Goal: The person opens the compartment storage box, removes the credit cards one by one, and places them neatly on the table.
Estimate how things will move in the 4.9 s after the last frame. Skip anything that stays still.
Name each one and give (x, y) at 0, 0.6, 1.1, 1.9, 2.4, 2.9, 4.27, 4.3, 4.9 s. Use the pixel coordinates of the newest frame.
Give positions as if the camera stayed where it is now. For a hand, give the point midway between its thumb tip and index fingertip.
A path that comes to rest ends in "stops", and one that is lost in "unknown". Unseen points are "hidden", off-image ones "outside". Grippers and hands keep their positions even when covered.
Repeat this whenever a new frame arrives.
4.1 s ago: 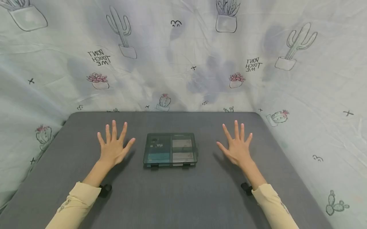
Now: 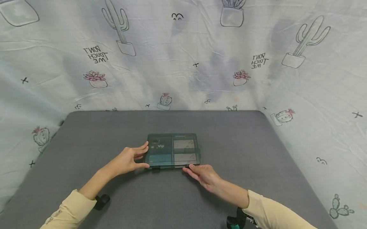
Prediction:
right hand: (186, 168) (187, 174) (191, 173) (180, 179) (163, 175) (155, 171) (157, 173) (156, 173) (163, 173)

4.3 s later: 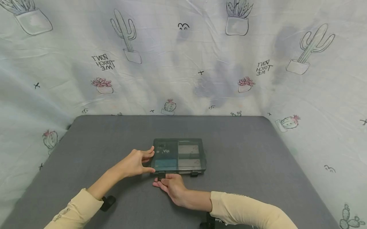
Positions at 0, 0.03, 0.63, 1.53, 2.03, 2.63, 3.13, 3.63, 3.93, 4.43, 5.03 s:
right hand: (160, 180) (160, 180) (167, 181) (202, 170) (201, 165) (201, 165) (202, 160) (202, 143) (204, 131) (203, 127) (200, 119)

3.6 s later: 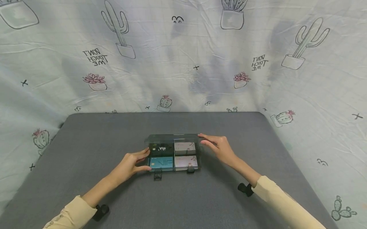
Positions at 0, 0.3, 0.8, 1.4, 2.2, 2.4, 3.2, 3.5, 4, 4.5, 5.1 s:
right hand: (198, 140) (199, 128) (198, 124) (196, 115) (192, 115) (192, 116) (192, 121) (192, 122) (191, 125) (193, 129) (197, 139)

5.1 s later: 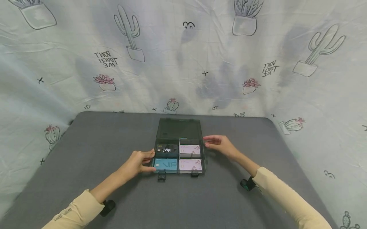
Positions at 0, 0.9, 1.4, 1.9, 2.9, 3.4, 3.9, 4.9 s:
pink floral credit cards: (190, 165) (190, 165) (190, 165) (190, 165) (192, 164) (191, 166) (191, 166) (198, 160)
right hand: (204, 144) (209, 167) (201, 166) (198, 165) (198, 166) (198, 168) (194, 168) (198, 161)

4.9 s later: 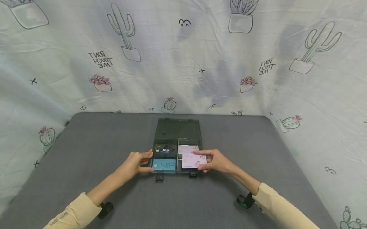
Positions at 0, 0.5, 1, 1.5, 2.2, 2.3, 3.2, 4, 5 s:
pink floral credit cards: (194, 161) (196, 161) (198, 166) (201, 167) (209, 169) (212, 169) (225, 169) (225, 164) (224, 150)
right hand: (194, 162) (195, 163) (198, 168) (201, 169) (210, 170) (213, 171) (226, 171) (226, 166) (225, 152)

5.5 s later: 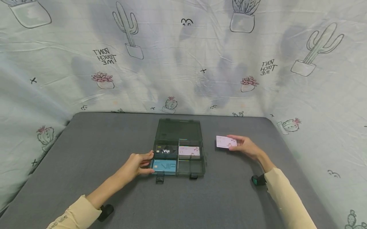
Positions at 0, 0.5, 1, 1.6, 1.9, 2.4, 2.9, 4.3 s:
pink floral credit cards: (227, 142) (227, 134) (222, 131) (220, 130) stops
right hand: (228, 144) (228, 136) (224, 132) stops

